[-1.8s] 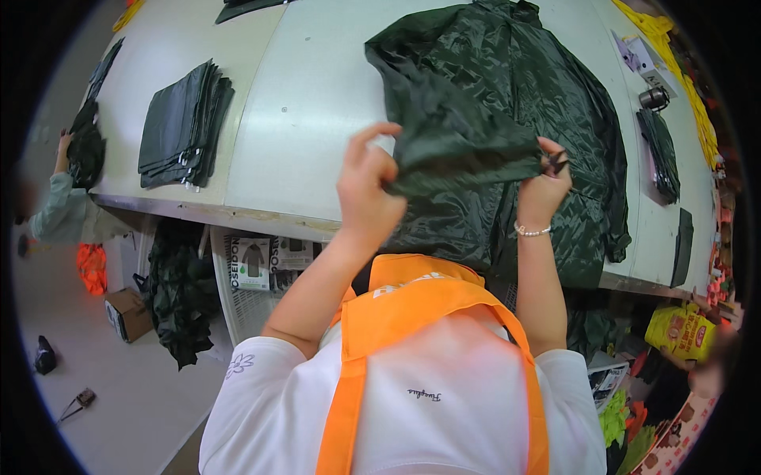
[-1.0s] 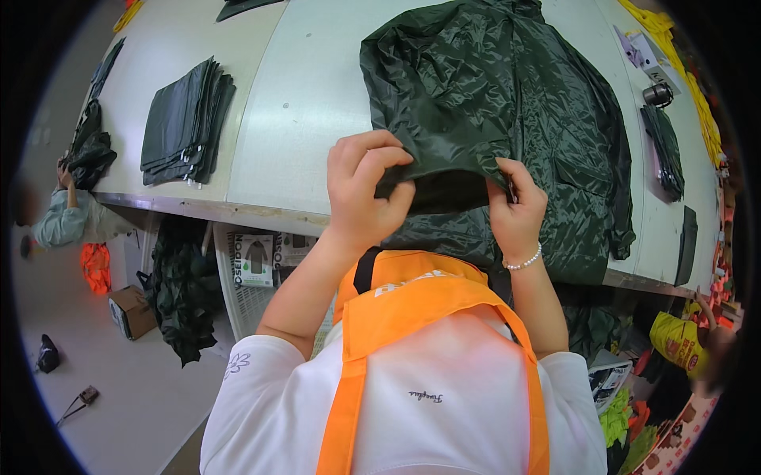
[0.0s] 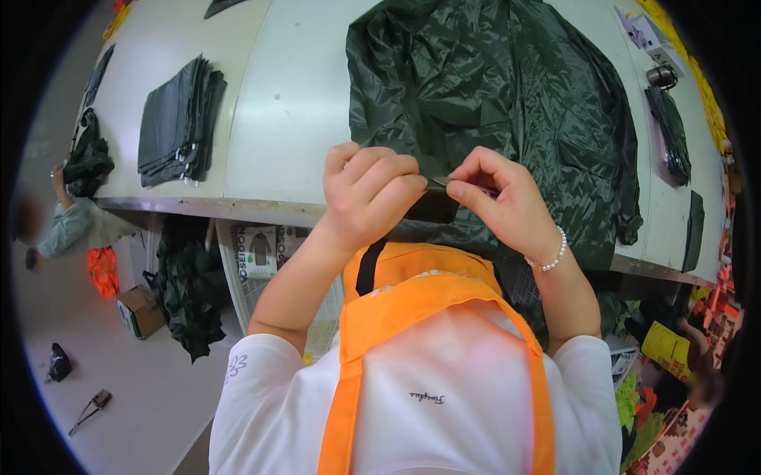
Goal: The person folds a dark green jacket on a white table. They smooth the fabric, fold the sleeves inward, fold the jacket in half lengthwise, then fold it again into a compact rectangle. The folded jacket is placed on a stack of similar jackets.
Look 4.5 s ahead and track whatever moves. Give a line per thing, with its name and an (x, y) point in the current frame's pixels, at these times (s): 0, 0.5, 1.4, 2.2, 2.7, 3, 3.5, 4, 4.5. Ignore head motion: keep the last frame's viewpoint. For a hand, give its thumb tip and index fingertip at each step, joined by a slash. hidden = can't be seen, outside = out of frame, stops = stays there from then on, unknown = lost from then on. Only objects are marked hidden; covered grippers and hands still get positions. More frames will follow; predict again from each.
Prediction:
dark green jacket: (499, 119) (534, 125) (529, 115) (534, 120) (551, 128) (561, 127) (564, 126) (568, 127) (586, 128)
small pink thread snips: (466, 186) (538, 198) (554, 164) (555, 169) (596, 187) (605, 137) (614, 166) (621, 162) (625, 183)
left hand: (416, 185)/(417, 181) (319, 195)/(312, 151) (541, 139)/(537, 135) (542, 141)/(539, 139) (530, 187)/(526, 193) (589, 178)/(595, 163) (596, 177)/(594, 170) (605, 162)/(605, 158) (614, 165)/(620, 165)
right hand: (450, 192)/(457, 188) (533, 200)/(529, 190) (555, 146)/(547, 156) (552, 145)/(548, 153) (595, 187)/(596, 175) (600, 137)/(598, 137) (611, 167)/(611, 164) (617, 165)/(613, 166) (620, 182)/(618, 183)

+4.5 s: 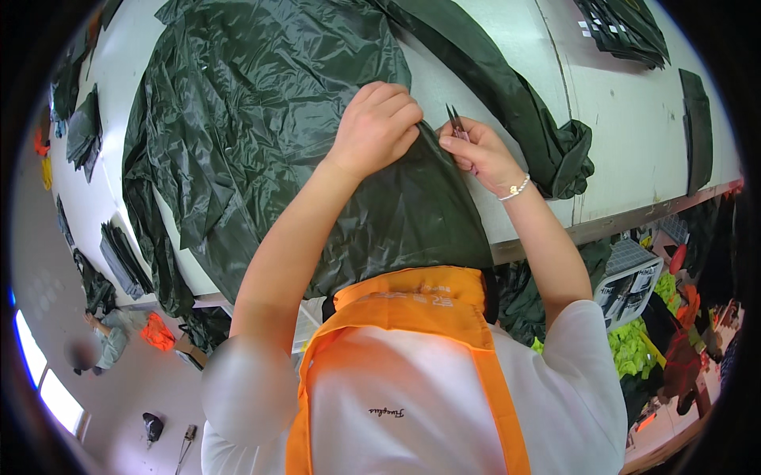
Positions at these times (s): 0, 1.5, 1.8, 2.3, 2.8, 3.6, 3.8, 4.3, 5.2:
dark green jacket: (291, 131) (262, 143) (263, 142) (262, 139) (283, 131) (283, 132) (281, 136) (276, 149) (300, 136)
small pink thread snips: (460, 133) (399, 198) (392, 190) (414, 203) (429, 116) (427, 111) (441, 123) (408, 59) (478, 163)
left hand: (408, 123)/(414, 119) (358, 174)/(359, 171) (361, 168)/(362, 165) (376, 97)/(376, 95) (394, 71)/(394, 78) (387, 79)/(385, 85) (340, 219)/(335, 219) (327, 290)/(318, 300) (372, 199)/(363, 183)
right hand: (442, 140)/(443, 142) (397, 207)/(404, 191) (393, 200)/(399, 188) (400, 199)/(398, 192) (426, 125)/(439, 114) (427, 119)/(436, 113) (430, 135)/(435, 113) (395, 72)/(403, 69) (572, 156)/(586, 154)

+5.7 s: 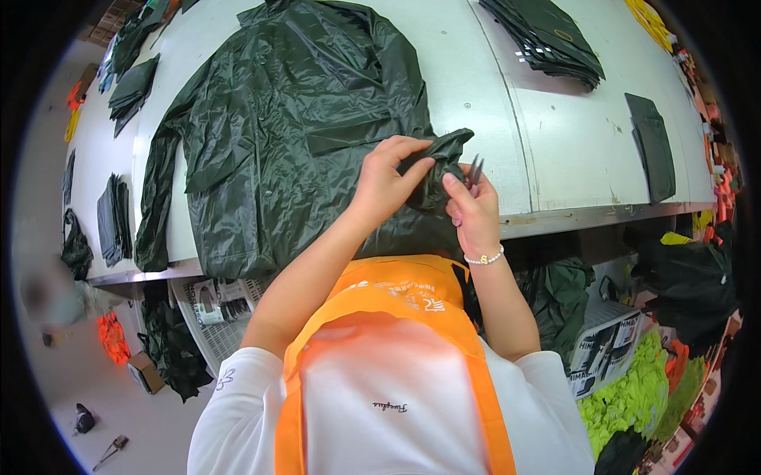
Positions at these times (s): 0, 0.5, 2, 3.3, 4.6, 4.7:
dark green jacket: (303, 131) (284, 131) (286, 134) (290, 116) (299, 147) (300, 148)
small pink thread snips: (473, 176) (465, 140) (443, 172) hidden hidden hidden
left hand: (428, 167)/(426, 143) (394, 171)/(395, 162) (399, 190)/(393, 187) (440, 187)/(425, 167) (304, 232)/(285, 199) (301, 226)/(282, 194)
right hand: (449, 176)/(450, 171) (437, 151)/(436, 144) (426, 183)/(431, 177) (479, 133)/(489, 133) (430, 242)/(420, 220) (425, 237)/(413, 213)

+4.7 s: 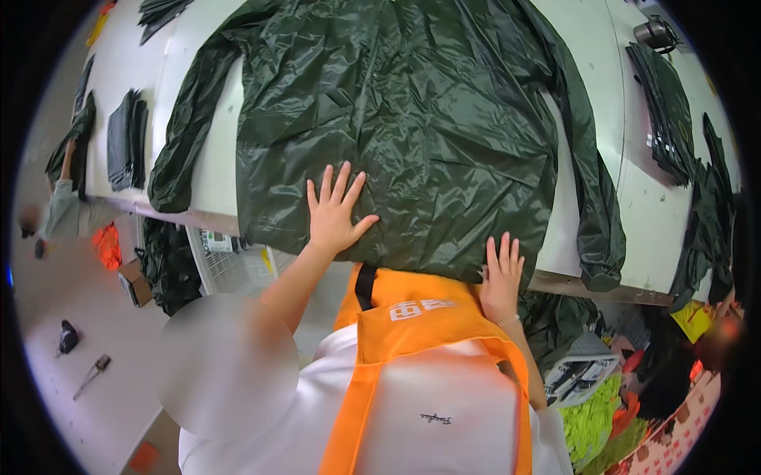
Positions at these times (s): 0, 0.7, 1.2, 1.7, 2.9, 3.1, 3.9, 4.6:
dark green jacket: (398, 119) (388, 108) (384, 118) (386, 113) (376, 126) (376, 113) (360, 126) (394, 81)
small pink thread snips: hidden hidden (377, 243) (380, 244) (372, 273) (383, 263) (332, 260) hidden
left hand: (377, 212)/(364, 170) (368, 110)/(353, 69) (335, 194)/(335, 180) (360, 228)/(357, 222) (355, 233)/(352, 212) (298, 208)/(300, 216) (322, 221)/(316, 214) (317, 232)/(315, 222)
right hand: (499, 264)/(498, 237) (487, 162)/(482, 130) (395, 236)/(388, 224) (381, 239)/(385, 222) (393, 240)/(384, 230) (405, 233)/(393, 226) (355, 229)/(360, 214) (496, 166)/(528, 143)

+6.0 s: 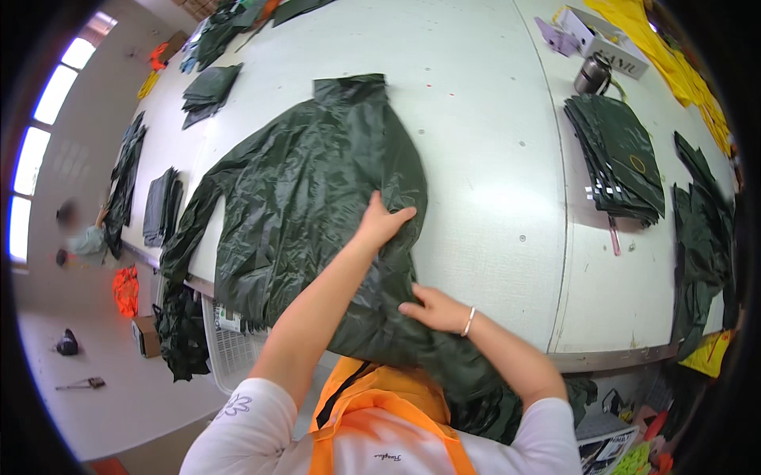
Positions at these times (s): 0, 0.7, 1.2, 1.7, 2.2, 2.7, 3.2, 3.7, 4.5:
dark green jacket: (321, 220) (318, 420) (260, 453) (224, 217) (276, 204) (273, 202) (310, 198) (380, 193) (414, 140)
left hand: (404, 207)/(393, 195) (131, 433)/(143, 430) (156, 398)/(151, 392) (198, 323)/(196, 316) (212, 227)/(192, 226) (218, 187)/(209, 173) (222, 170)/(215, 158) (294, 123)/(286, 108) (304, 77)/(305, 83)
right hand: (411, 302)/(415, 297) (534, 370)/(548, 357) unknown

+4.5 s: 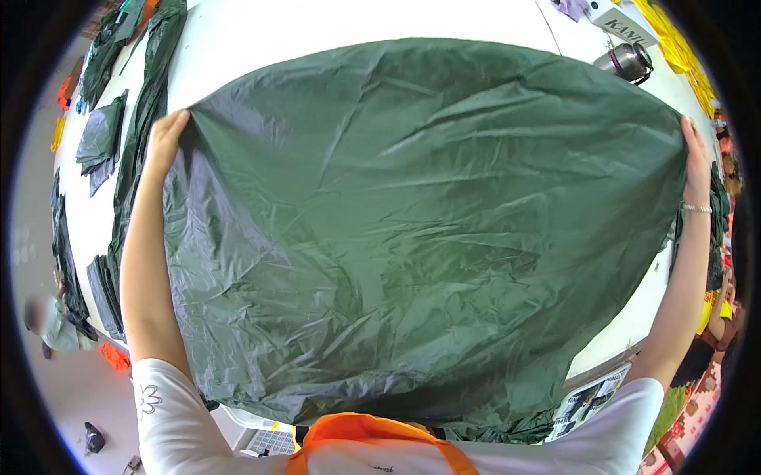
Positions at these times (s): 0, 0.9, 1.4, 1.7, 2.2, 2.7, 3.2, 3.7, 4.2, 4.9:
dark green jacket: (398, 220) (345, 306) (289, 321) (275, 328) (235, 375) (240, 290) (228, 274) (207, 283) (194, 299) (227, 283)
left hand: (188, 113)/(193, 117) (213, 282)/(186, 262) (177, 367)/(179, 368) (172, 355)/(182, 356) (156, 395)/(166, 388) (152, 331)/(145, 325) (160, 321)/(155, 317) (156, 338)/(151, 335) (161, 328)/(157, 328) (197, 314)/(180, 293)
right hand: (680, 116)/(668, 112) (462, 387)/(473, 366) (502, 389)/(493, 387) (514, 368)/(512, 371) (537, 393)/(558, 386) (428, 289)/(435, 257) (324, 311)/(319, 283) (242, 410)/(247, 398) (229, 367)/(245, 367) (396, 326)/(410, 329)

